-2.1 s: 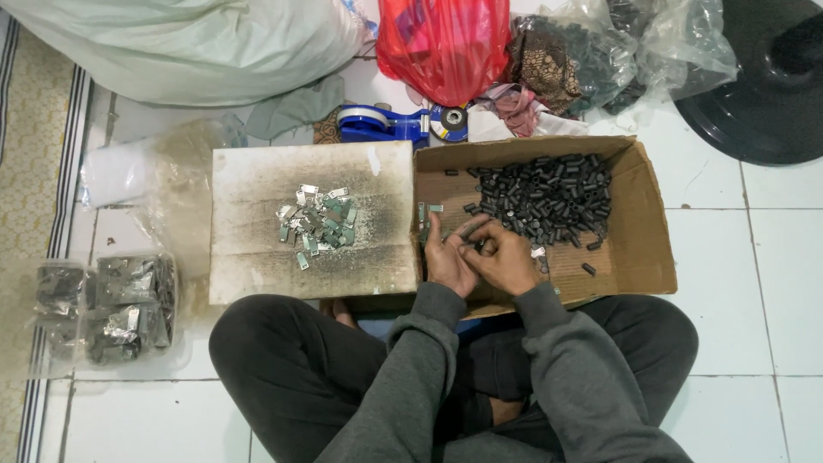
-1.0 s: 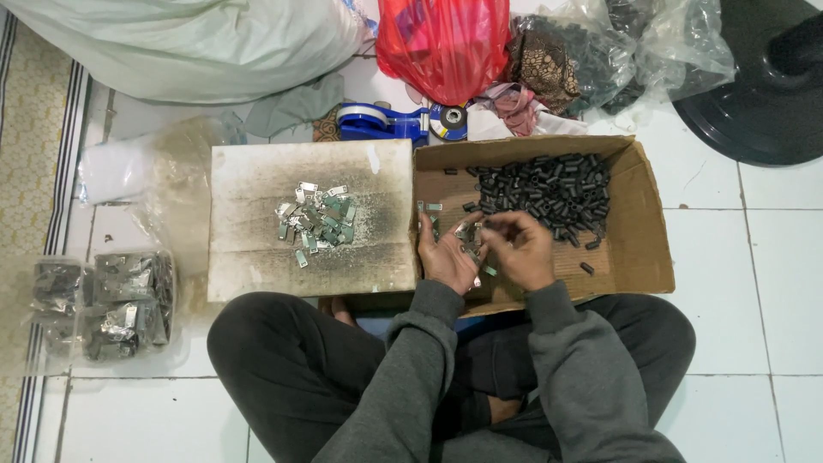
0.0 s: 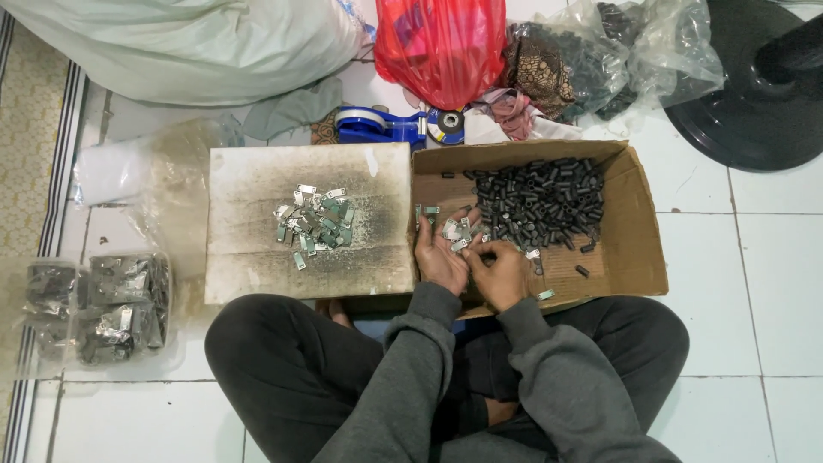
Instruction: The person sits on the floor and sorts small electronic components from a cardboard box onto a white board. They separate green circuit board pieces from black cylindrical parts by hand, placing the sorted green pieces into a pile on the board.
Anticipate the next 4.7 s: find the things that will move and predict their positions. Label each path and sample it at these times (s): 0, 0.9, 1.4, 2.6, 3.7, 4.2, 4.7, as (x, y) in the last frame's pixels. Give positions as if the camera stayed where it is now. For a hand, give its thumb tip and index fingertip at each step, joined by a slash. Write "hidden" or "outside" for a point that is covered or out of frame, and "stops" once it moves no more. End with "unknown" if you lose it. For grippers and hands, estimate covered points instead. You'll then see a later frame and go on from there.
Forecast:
left hand: (418, 217)/(463, 211) (419, 217)/(462, 208) (419, 218)/(460, 209) (289, 171)/(278, 173) (319, 191)/(322, 168) (449, 271)/(448, 275) (454, 274)/(449, 281)
right hand: (465, 251)/(472, 250) (470, 251)/(475, 245) (530, 224)/(536, 213) (309, 278)/(325, 190) (438, 200)/(441, 192) (456, 244)/(463, 234) (458, 228)/(459, 218)

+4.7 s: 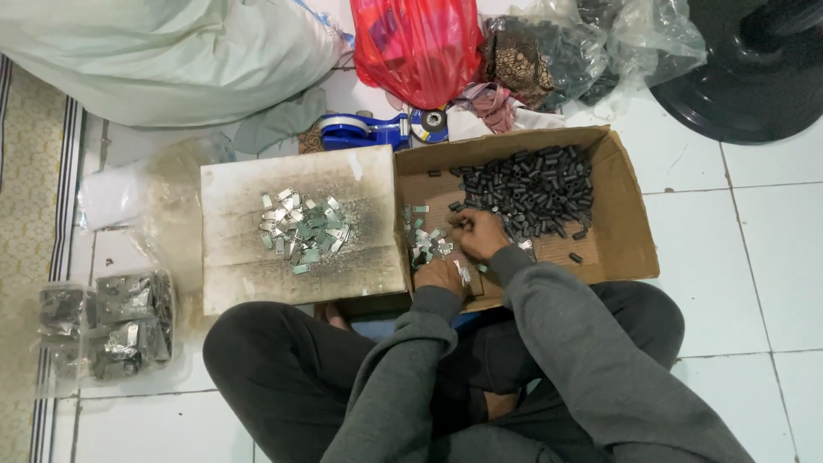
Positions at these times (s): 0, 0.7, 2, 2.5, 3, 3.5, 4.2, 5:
handful of green circuit board pieces: (433, 247) (427, 248) (448, 273) (448, 263) (436, 249) (433, 251) (444, 249) (453, 256)
left hand: (452, 277)/(446, 283) (470, 284)/(455, 284) (436, 225)/(427, 210) (441, 250)/(424, 232) (444, 258)/(426, 231) (443, 260)/(427, 233) (449, 249)/(432, 228) (455, 276)/(446, 272)
right hand: (451, 232)/(452, 222) (445, 243)/(441, 229) (461, 222)/(453, 214) (444, 196)/(443, 195) (450, 200)/(452, 188) (451, 195)/(451, 187) (461, 225)/(462, 219) (456, 278)/(459, 274)

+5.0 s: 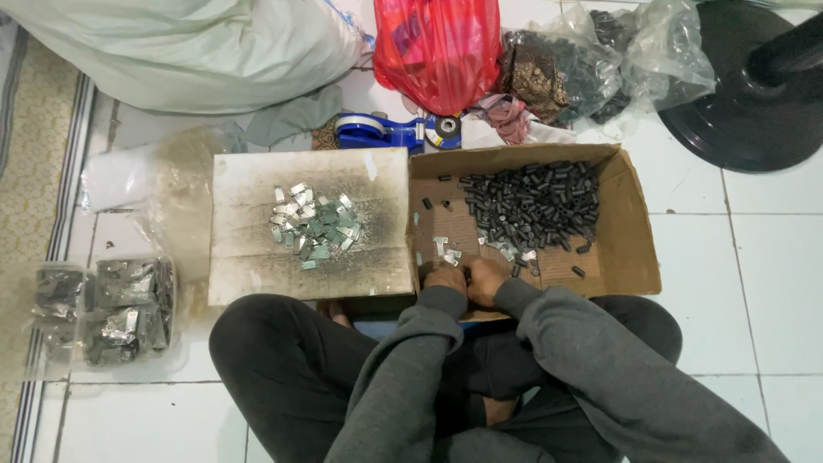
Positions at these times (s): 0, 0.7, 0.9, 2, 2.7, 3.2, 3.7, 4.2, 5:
pile of green circuit board pieces: (315, 225) (315, 225) (315, 225) (315, 225) (315, 225) (315, 225) (342, 229) (317, 221) (310, 221)
handful of green circuit board pieces: (457, 262) (466, 274) (470, 267) (464, 250) (453, 243) (368, 234) hidden hidden hidden
left hand: (455, 282)/(447, 278) (459, 245)/(454, 257) (450, 227)/(444, 248) (454, 224)/(480, 229) (412, 222)/(449, 207) (328, 212)/(366, 192) (303, 163)/(323, 183) (299, 238)/(293, 179) (309, 227)/(314, 194)
right hand: (459, 284)/(462, 280) (469, 251)/(463, 257) (482, 242)/(473, 248) (505, 210)/(514, 203) (500, 229)/(476, 222) (407, 203)/(388, 193) (353, 264)/(366, 208) (300, 261)/(301, 185) (300, 222)/(306, 218)

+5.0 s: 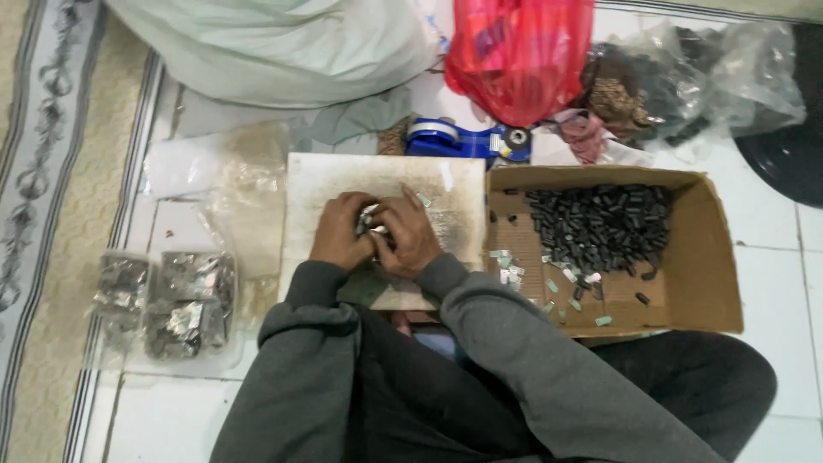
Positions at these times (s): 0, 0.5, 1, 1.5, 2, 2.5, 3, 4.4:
pile of green circuit board pieces: (373, 229) (398, 232) stops
handful of green circuit board pieces: (509, 271) (509, 271) (514, 290) (516, 293) (511, 293) (515, 289) (535, 259) hidden
left hand: (369, 234)/(377, 201) (498, 285)/(502, 262) (511, 273)/(491, 234) (511, 306)/(499, 253) (496, 284)/(490, 272) (499, 282)/(497, 285) (523, 258)/(517, 258) (486, 271)/(488, 262)
right hand: (367, 232)/(375, 228) (533, 230)/(531, 219) (507, 266)/(508, 259) (513, 290)/(509, 261) (513, 283)/(511, 280) (510, 276)/(508, 272) (541, 244)/(535, 241) (510, 214)/(503, 203)

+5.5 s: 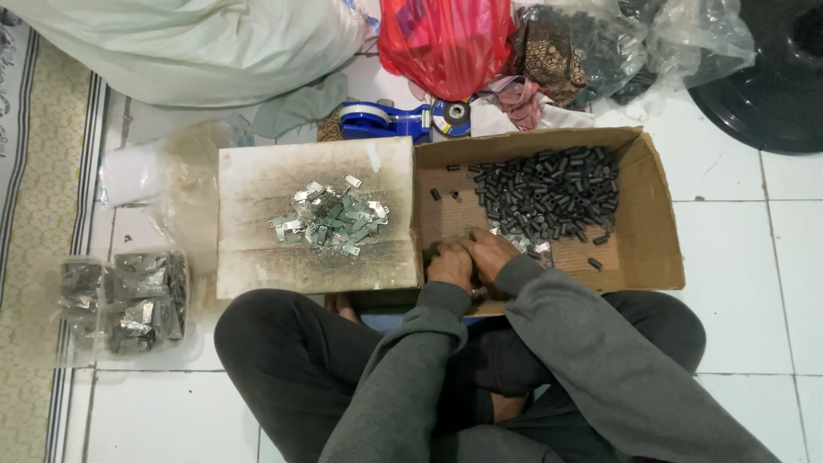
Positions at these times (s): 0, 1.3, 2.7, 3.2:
small bunch of green circuit board pieces: (473, 273) (481, 273) (417, 217) (363, 209)
left hand: (463, 276)/(453, 252) (468, 279)/(466, 286) (405, 207)/(412, 201) (340, 205)/(335, 186)
right hand: (476, 264)/(464, 251) (483, 281)/(479, 275) (425, 206)/(426, 191) (391, 192)/(378, 179)

